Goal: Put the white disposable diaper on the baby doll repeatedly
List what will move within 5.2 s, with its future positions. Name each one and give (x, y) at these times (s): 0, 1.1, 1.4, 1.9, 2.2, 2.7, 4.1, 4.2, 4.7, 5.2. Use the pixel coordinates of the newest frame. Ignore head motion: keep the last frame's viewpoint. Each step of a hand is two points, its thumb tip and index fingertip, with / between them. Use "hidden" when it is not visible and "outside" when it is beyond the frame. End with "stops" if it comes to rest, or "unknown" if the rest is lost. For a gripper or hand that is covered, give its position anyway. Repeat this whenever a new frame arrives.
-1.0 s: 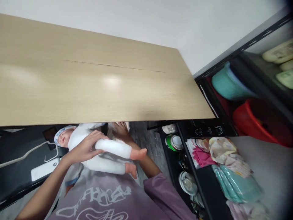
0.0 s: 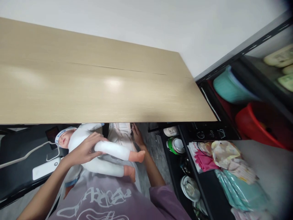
baby doll in white outfit: (88, 146) (77, 175) (97, 163) (111, 118) (111, 110) (109, 91) (108, 67) (108, 67) (107, 63) (104, 59)
left hand: (105, 152)/(108, 143) (103, 202)/(115, 196) (97, 173)/(99, 151) (87, 107)/(85, 98) (88, 101)/(87, 96) (92, 84)/(84, 79) (88, 63)/(81, 58) (87, 61)/(79, 58) (79, 60)/(75, 70) (92, 120)/(94, 116)

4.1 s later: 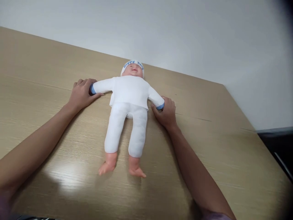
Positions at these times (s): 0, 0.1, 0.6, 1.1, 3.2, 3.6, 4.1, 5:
white disposable diaper: outside outside outside outside outside (110, 213) (112, 209) (119, 165)
left hand: (104, 93)/(97, 84) (103, 92)/(95, 84) (92, 94)/(85, 99) outside/(93, 208) outside outside/(90, 204) (118, 154)/(137, 159) (165, 162)/(167, 120)
right hand: (152, 105)/(158, 98) (153, 105)/(159, 99) (158, 110)/(167, 102) outside outside/(104, 191) (95, 215)/(103, 182) (94, 214)/(103, 180) (105, 140)/(111, 123)

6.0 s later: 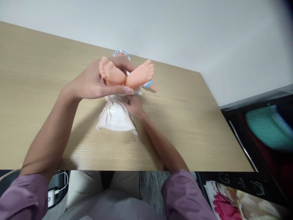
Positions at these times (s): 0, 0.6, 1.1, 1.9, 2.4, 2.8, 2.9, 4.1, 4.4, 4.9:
baby doll in white outfit: (124, 76) (120, 86) (120, 86) (119, 90) stops
white disposable diaper: hidden (118, 118) (118, 118) (117, 114) (123, 88) (121, 98) (121, 98) (121, 100) (121, 100) (119, 99)
left hand: (133, 91)/(129, 81) (119, 124)/(123, 113) (97, 124)/(109, 122) (104, 120)/(106, 117) (115, 71)/(110, 76) unknown

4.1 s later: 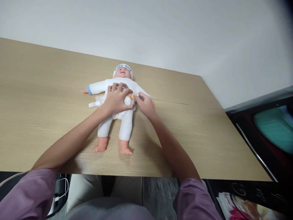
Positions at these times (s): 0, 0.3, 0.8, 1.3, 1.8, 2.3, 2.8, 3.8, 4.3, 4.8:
left hand: (132, 105)/(131, 94) (132, 105)/(131, 94) (103, 95)/(101, 91) (98, 102)/(93, 105) (96, 100)/(92, 104) (98, 91)/(93, 99) (112, 89)/(109, 95) (115, 93)/(112, 87) (109, 87)/(107, 89) (114, 122)/(109, 120)
right hand: (132, 94)/(137, 101) (128, 100)/(130, 96) (129, 99)/(125, 92) (110, 98)/(108, 88) (106, 94)/(103, 87) (102, 100)/(106, 101) (106, 98)/(105, 76) (119, 94)/(116, 87) (121, 100)/(116, 97) (124, 124)/(124, 122)

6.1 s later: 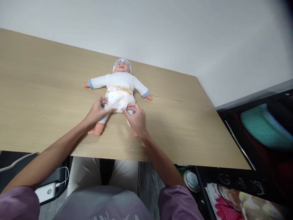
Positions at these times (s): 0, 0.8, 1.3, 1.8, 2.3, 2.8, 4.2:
baby doll in white outfit: (121, 87) (121, 87) (121, 87) (121, 90) (130, 115) (116, 203) (103, 191)
white disposable diaper: (120, 98) (120, 99) (120, 99) (121, 99) (137, 125) (129, 208) (117, 191)
left hand: (116, 110)/(108, 101) (114, 103)/(111, 103) (107, 101)/(107, 100) (106, 86)/(100, 80) (106, 118)/(97, 117) (89, 214)/(87, 192) (113, 193)/(112, 188)
right hand: (123, 108)/(127, 108) (124, 106)/(127, 110) (130, 108)/(129, 106) (136, 90)/(140, 87) (144, 98)/(142, 93) (127, 173)/(119, 163) (120, 164)/(118, 165)

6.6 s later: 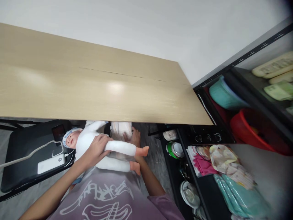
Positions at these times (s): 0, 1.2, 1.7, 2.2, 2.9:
baby doll in white outfit: (94, 149) (94, 149) (95, 148) (95, 148) (98, 157)
left hand: (111, 148)/(114, 141) (113, 150)/(116, 142) (113, 150)/(117, 140) (112, 155)/(118, 147) (82, 170)/(72, 163)

